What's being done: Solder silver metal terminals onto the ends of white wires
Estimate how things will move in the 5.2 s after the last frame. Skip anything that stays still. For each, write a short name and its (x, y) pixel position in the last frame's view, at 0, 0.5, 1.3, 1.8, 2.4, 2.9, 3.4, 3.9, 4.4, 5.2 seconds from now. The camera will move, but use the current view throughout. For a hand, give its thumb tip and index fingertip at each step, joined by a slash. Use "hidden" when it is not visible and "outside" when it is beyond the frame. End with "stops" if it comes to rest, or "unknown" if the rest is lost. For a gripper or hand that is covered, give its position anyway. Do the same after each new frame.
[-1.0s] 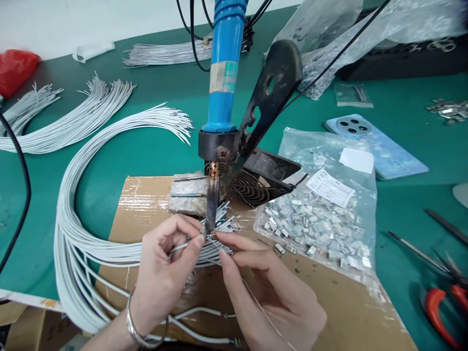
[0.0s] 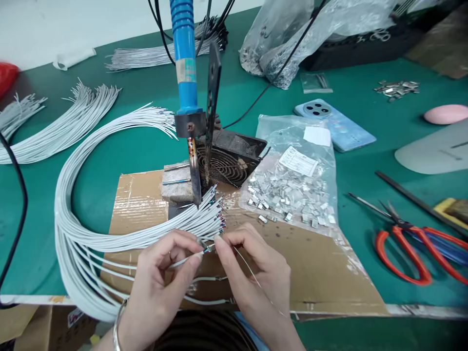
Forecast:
thin silver solder wire: (254, 277) (289, 268) hidden hidden (360, 293) (312, 287) (257, 290) (255, 292) (253, 302) (256, 306)
white wire: (183, 260) (198, 270) hidden hidden hidden hidden hidden hidden hidden hidden
silver metal terminal: (212, 248) (225, 264) hidden hidden hidden hidden hidden hidden hidden hidden
white wire: hidden hidden hidden hidden (211, 313) (197, 269) (198, 274) (197, 271) (198, 270) (198, 282)
silver metal terminal: hidden hidden hidden hidden (290, 228) (258, 252) (208, 262) (205, 266) (205, 268) (207, 281)
left hand: (197, 252)/(199, 256) (181, 271)/(187, 273) (150, 258)/(147, 246) (170, 259)/(177, 253) (207, 313)/(207, 320) (202, 266)/(200, 276) (207, 273)/(199, 280) (202, 264)/(199, 286) (203, 262)/(196, 286) (207, 274)/(193, 289)
right hand: (219, 238)/(221, 259) (306, 250)/(252, 241) outside/(299, 336) unknown

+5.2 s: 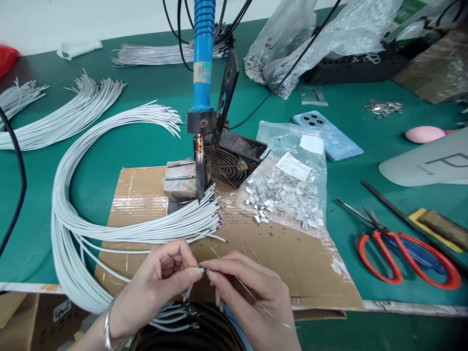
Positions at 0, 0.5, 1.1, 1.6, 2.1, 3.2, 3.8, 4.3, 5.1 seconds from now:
thin silver solder wire: (250, 293) (260, 303) (254, 284) (244, 285) (241, 302) (252, 280) (252, 275) (249, 274) (241, 259)
white wire: (196, 271) (183, 280) (182, 262) (184, 264) (179, 265) (179, 260) (180, 258) (181, 254) (178, 243)
silver metal terminal: (205, 270) (209, 297) (207, 265) (206, 259) (202, 260) (206, 254) (207, 252) (212, 247) (204, 235)
left hand: (205, 264)/(191, 279) (211, 291)/(193, 299) (197, 260)/(191, 274) (195, 257)/(193, 276) (201, 251)/(193, 267) (196, 250)/(196, 261) (196, 249)/(197, 260) (196, 245)/(197, 254) (194, 235)/(192, 243)
right hand: (209, 271)/(198, 268) (212, 290)/(202, 303) (209, 270)/(202, 266) (206, 258)/(201, 270) (214, 270)/(202, 264) (209, 248)/(203, 244) (208, 246)/(203, 242) (221, 241)/(209, 235) (207, 234)/(200, 230)

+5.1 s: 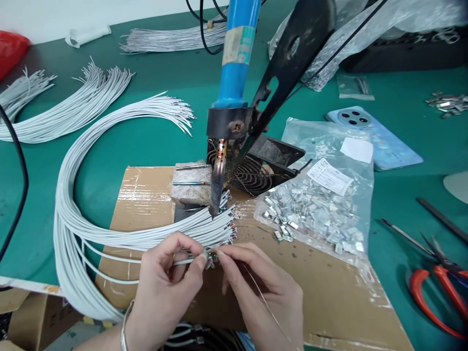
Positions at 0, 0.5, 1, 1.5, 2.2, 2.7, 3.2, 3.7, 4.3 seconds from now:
thin silver solder wire: (262, 295) (265, 312) (280, 313) (275, 312) (272, 311) (269, 308) (258, 270) (272, 315) (272, 303)
white wire: (184, 261) (184, 266) (185, 268) (186, 270) (186, 270) (185, 269) (187, 263) (183, 245) (186, 233)
silver metal terminal: (215, 254) (212, 262) (212, 265) (215, 266) (215, 267) (215, 266) (219, 259) (212, 240) (214, 224)
left hand: (203, 253)/(200, 262) (209, 262)/(201, 270) (206, 261)/(200, 271) (207, 266)/(204, 272) (208, 266)/(205, 274) (207, 266)/(204, 273) (205, 259)/(204, 265) (202, 241)/(199, 246) (205, 227)/(202, 233)
right hand: (218, 254)/(211, 250) (217, 268)/(204, 259) (229, 265)/(216, 257) (220, 260)/(213, 260) (219, 261)/(211, 262) (218, 260)/(211, 260) (256, 265)/(232, 239) (243, 256)/(246, 284) (230, 244)/(234, 265)

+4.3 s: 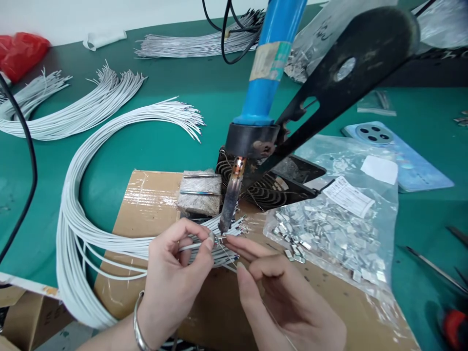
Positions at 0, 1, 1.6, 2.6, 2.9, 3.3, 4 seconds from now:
thin silver solder wire: (288, 340) (283, 311) (282, 313) (293, 326) (290, 322) (286, 316) (285, 316)
left hand: (212, 241)/(208, 247) (215, 230)/(213, 236) (214, 229)/(212, 236) (212, 232)/(211, 237) (213, 230)/(212, 235) (214, 233)/(213, 239) (213, 233)/(212, 240)
right hand: (240, 264)/(244, 289) (244, 255)/(250, 280) (242, 254)/(248, 280) (242, 254)/(247, 280) (241, 255)/(247, 276) stops

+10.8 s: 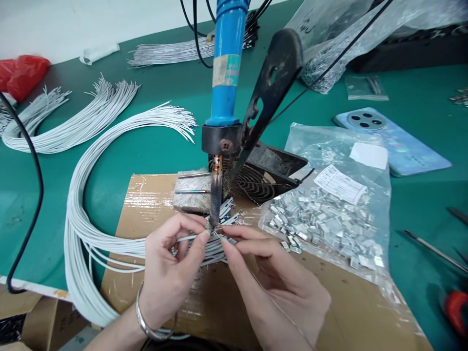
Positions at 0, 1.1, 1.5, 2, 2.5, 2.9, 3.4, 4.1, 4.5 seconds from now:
thin silver solder wire: (272, 300) (274, 301) (273, 301) (272, 303) (311, 308) (260, 257) outside outside outside
white wire: (186, 238) (188, 238) (187, 238) (187, 239) (181, 253) (182, 278) (211, 334) stops
silver metal terminal: (217, 232) (218, 233) (218, 232) (217, 233) (213, 246) (218, 275) outside stops
white wire: hidden hidden hidden hidden hidden hidden hidden (214, 307) (208, 292)
silver metal terminal: hidden hidden hidden hidden hidden hidden hidden (287, 255) (267, 289)
left hand: (206, 231)/(207, 239) (208, 230)/(209, 239) (206, 230)/(208, 239) (207, 230)/(207, 240) (203, 240)/(201, 250) (201, 265)/(202, 276) (174, 304)/(180, 308) (213, 309)/(215, 325) (216, 290)/(213, 301)
right hand: (227, 245)/(229, 258) (226, 242)/(227, 253) (226, 242)/(228, 253) (226, 242)/(228, 256) (279, 242)/(268, 247) (280, 270)/(245, 275) (348, 274)/(301, 268) (292, 261)/(292, 262) (268, 286)/(267, 284)

